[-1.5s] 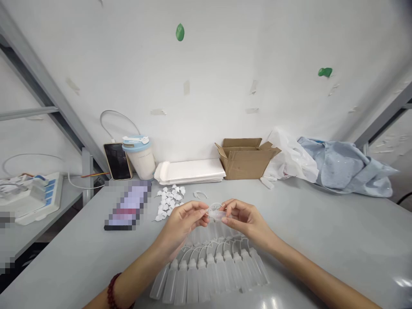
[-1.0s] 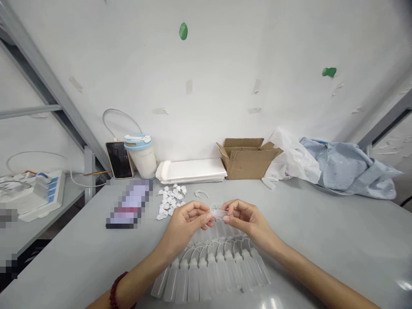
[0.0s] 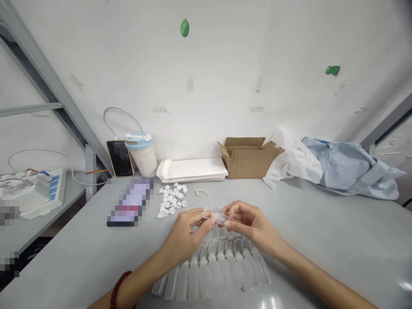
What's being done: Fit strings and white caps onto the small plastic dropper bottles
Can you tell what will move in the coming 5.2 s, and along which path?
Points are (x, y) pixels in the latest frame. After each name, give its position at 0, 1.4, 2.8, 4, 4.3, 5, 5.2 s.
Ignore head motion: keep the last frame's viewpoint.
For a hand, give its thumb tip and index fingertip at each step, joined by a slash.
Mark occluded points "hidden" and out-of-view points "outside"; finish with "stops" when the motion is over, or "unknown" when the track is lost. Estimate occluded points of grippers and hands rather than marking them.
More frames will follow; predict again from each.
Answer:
small translucent dropper bottle: (221, 220) (230, 221) hidden (270, 264) stops
small translucent dropper bottle: (270, 182) (270, 182) (270, 182) (268, 182) (263, 183) (236, 193) (231, 199)
thin white plastic string: (216, 211) (221, 197) hidden (258, 237) stops
thin white plastic string: (202, 191) (202, 191) (202, 191) (202, 193) (202, 195) (210, 193) (214, 194)
left hand: (216, 218)/(221, 230) (226, 231)/(232, 212) (277, 285)/(268, 266) (195, 191)/(199, 191) (194, 195)/(201, 190) (201, 193)/(201, 191) (206, 196)/(208, 191)
right hand: (227, 223)/(232, 222) (229, 214)/(224, 209) (264, 180)/(263, 198) (271, 186)/(268, 183) (268, 187)/(264, 181) (242, 197)/(237, 191) (238, 202)/(232, 196)

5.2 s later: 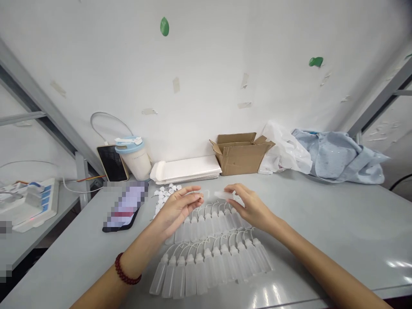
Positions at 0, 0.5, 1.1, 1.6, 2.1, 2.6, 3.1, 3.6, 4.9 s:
small translucent dropper bottle: (224, 196) (218, 204) (218, 203) (217, 207) (216, 209) (224, 199) (240, 197) (253, 218) (251, 215)
thin white plastic string: (207, 192) (213, 192) (206, 197) (202, 192) (211, 203) (220, 180) (244, 188) hidden (243, 201)
left hand: (199, 195)/(201, 190) (207, 202)/(206, 199) (208, 203)/(209, 205) (209, 206)/(206, 201) (213, 209)/(212, 203) (228, 211)/(224, 192) (250, 206)/(241, 191) (259, 226)/(257, 217) (197, 189)/(200, 189)
right hand: (231, 198)/(225, 193) (224, 207)/(220, 203) (224, 205)/(221, 201) (222, 209)/(219, 206) (218, 215)/(215, 202) (227, 199)/(222, 192) (242, 194)/(238, 193) (250, 207)/(259, 215) (270, 178)/(264, 171)

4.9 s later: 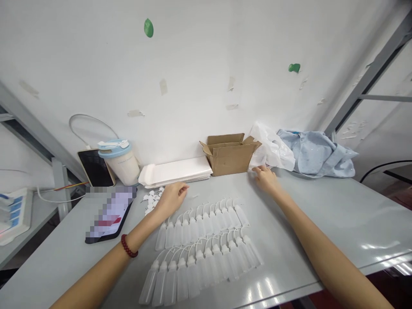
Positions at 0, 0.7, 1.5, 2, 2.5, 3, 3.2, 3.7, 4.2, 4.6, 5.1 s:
small translucent dropper bottle: (256, 171) (223, 171) (198, 216) (201, 218) (198, 218) (199, 214) (204, 211) (201, 211) (199, 216) stops
thin white plastic string: (191, 196) (172, 189) (193, 207) (192, 207) (187, 213) (189, 203) (195, 197) (193, 200) (188, 206) (186, 212) (187, 212)
small white cap: hidden hidden hidden hidden hidden hidden hidden (169, 202) (175, 205) (187, 218) (192, 219)
left hand: (187, 191)/(191, 191) (173, 196)/(172, 193) (191, 213)/(193, 211) (196, 220)/(197, 216) (197, 220)/(197, 215) (190, 214)/(193, 209) (166, 199)/(169, 200) (165, 207)/(174, 206) (174, 208)/(178, 205) (188, 224)/(192, 220) (193, 223)/(195, 221)
right hand: (258, 176)/(252, 170) (220, 176)/(221, 169) (204, 221)/(204, 224) (209, 222)/(201, 225) (206, 225)/(197, 219) (205, 220)/(198, 211) (207, 217)/(201, 208) (206, 217)/(201, 209) (204, 222)/(198, 214) stops

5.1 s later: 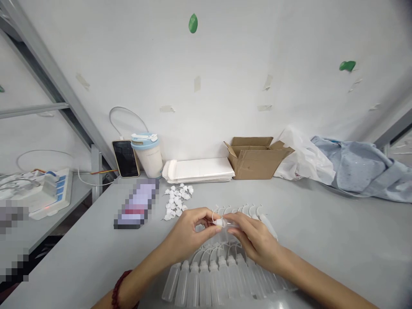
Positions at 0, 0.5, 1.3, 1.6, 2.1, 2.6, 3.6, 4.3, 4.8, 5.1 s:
small translucent dropper bottle: (227, 224) (226, 223) (233, 228) (230, 222) (232, 220) (231, 224) (229, 228) (244, 184) (244, 193) (246, 194)
thin white plastic string: (214, 214) (213, 215) (212, 216) (210, 225) (209, 216) (208, 216) (213, 229) (231, 185) (231, 189) (231, 189)
small white cap: (219, 222) (219, 221) (221, 229) (216, 224) (218, 222) (221, 226) (221, 231) (236, 183) (237, 190) (238, 191)
left hand: (221, 227)/(222, 225) (221, 224)/(225, 228) (222, 233)/(229, 231) (222, 228)/(224, 230) (224, 226)/(226, 238) (222, 231)/(223, 240) (221, 237)/(224, 235) (181, 209)/(191, 209) (182, 208)/(185, 214) (191, 204)/(193, 205)
right hand: (233, 229)/(223, 219) (232, 222)/(226, 220) (232, 216)/(226, 213) (231, 224)/(227, 225) (233, 221)/(227, 218) (234, 218)/(227, 227) (230, 216)/(242, 235) (249, 188)/(244, 181) (251, 190)/(244, 182) (252, 193)/(254, 201)

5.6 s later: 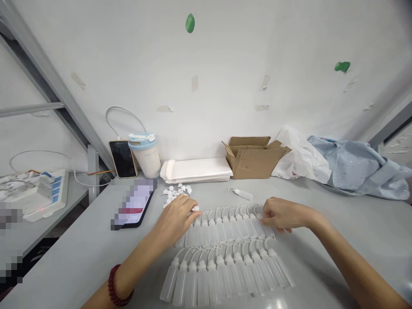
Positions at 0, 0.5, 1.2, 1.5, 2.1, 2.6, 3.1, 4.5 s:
small translucent dropper bottle: (267, 227) (257, 200) (234, 235) (236, 234) (232, 229) (233, 227) (231, 228) (228, 219)
thin white plastic string: (256, 208) (246, 183) (214, 221) (215, 219) (211, 221) (210, 218) stops
small white cap: (196, 209) (205, 215) (217, 231) (218, 231) (218, 229) (219, 226) (219, 228) (216, 222)
left hand: (199, 210)/(197, 212) (210, 218)/(209, 219) (224, 239)/(225, 232) (224, 239)/(226, 234) (220, 232)/(225, 229) (223, 229)/(225, 237) (223, 231)/(224, 239) (216, 219)/(216, 242)
right hand: (266, 222)/(282, 226) (254, 201)/(263, 208) (238, 244)/(236, 250) (230, 240)/(229, 248) (227, 226)/(225, 234) (227, 223)/(226, 232) (226, 223)/(226, 234) (233, 220)/(233, 229)

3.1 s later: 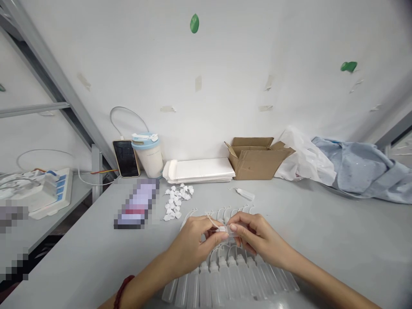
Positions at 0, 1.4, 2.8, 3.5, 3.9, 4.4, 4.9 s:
small translucent dropper bottle: (234, 230) (231, 221) (242, 194) stops
small translucent dropper bottle: (260, 228) (260, 228) (260, 228) (260, 228) (260, 228) (262, 228) (238, 224)
thin white plastic string: (212, 221) (213, 218) (227, 196) stops
small white cap: (222, 229) (219, 224) (234, 194) stops
small white cap: hidden hidden hidden hidden (193, 202) (201, 205) (219, 219)
left hand: (226, 233)/(227, 240) (219, 220)/(219, 243) (185, 198)/(191, 197) (187, 200)/(193, 198) (194, 204)/(197, 202) (202, 207)/(205, 203) (220, 221)/(226, 218)
right hand: (229, 225)/(229, 235) (236, 222)/(235, 231) (245, 194)/(243, 197) (249, 195)/(248, 194) (257, 220)/(273, 223) (259, 222)/(271, 227) (235, 223)/(233, 226)

